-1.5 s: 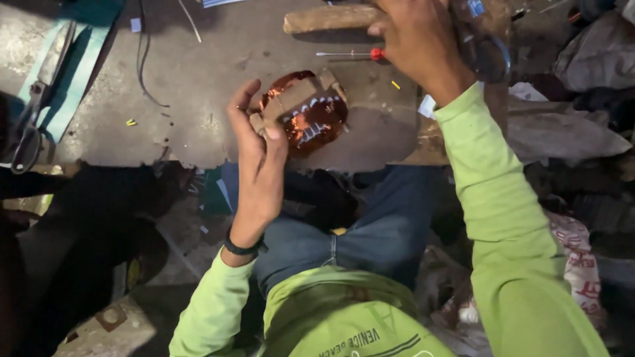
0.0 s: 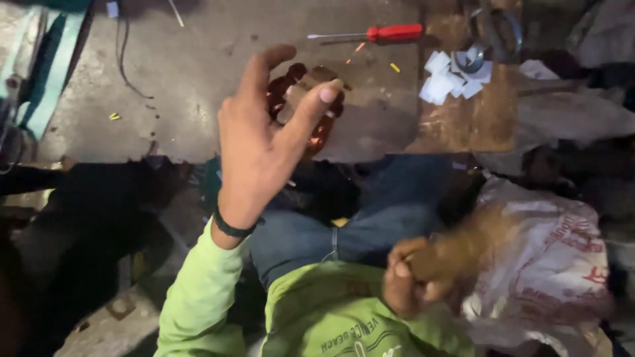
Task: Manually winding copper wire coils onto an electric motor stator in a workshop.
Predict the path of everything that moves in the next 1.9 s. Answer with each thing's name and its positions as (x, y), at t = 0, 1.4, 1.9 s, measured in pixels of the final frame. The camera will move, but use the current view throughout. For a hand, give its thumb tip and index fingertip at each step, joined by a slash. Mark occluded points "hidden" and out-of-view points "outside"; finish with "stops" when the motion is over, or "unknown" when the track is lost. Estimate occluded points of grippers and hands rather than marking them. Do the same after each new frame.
wooden mallet: (458, 248) (503, 307) (384, 168)
left hand: (331, 89)/(291, 49) (324, 84)/(274, 38) (337, 85)/(284, 34)
right hand: (352, 239)/(360, 203) (368, 236)/(376, 202) (368, 225)/(381, 192)

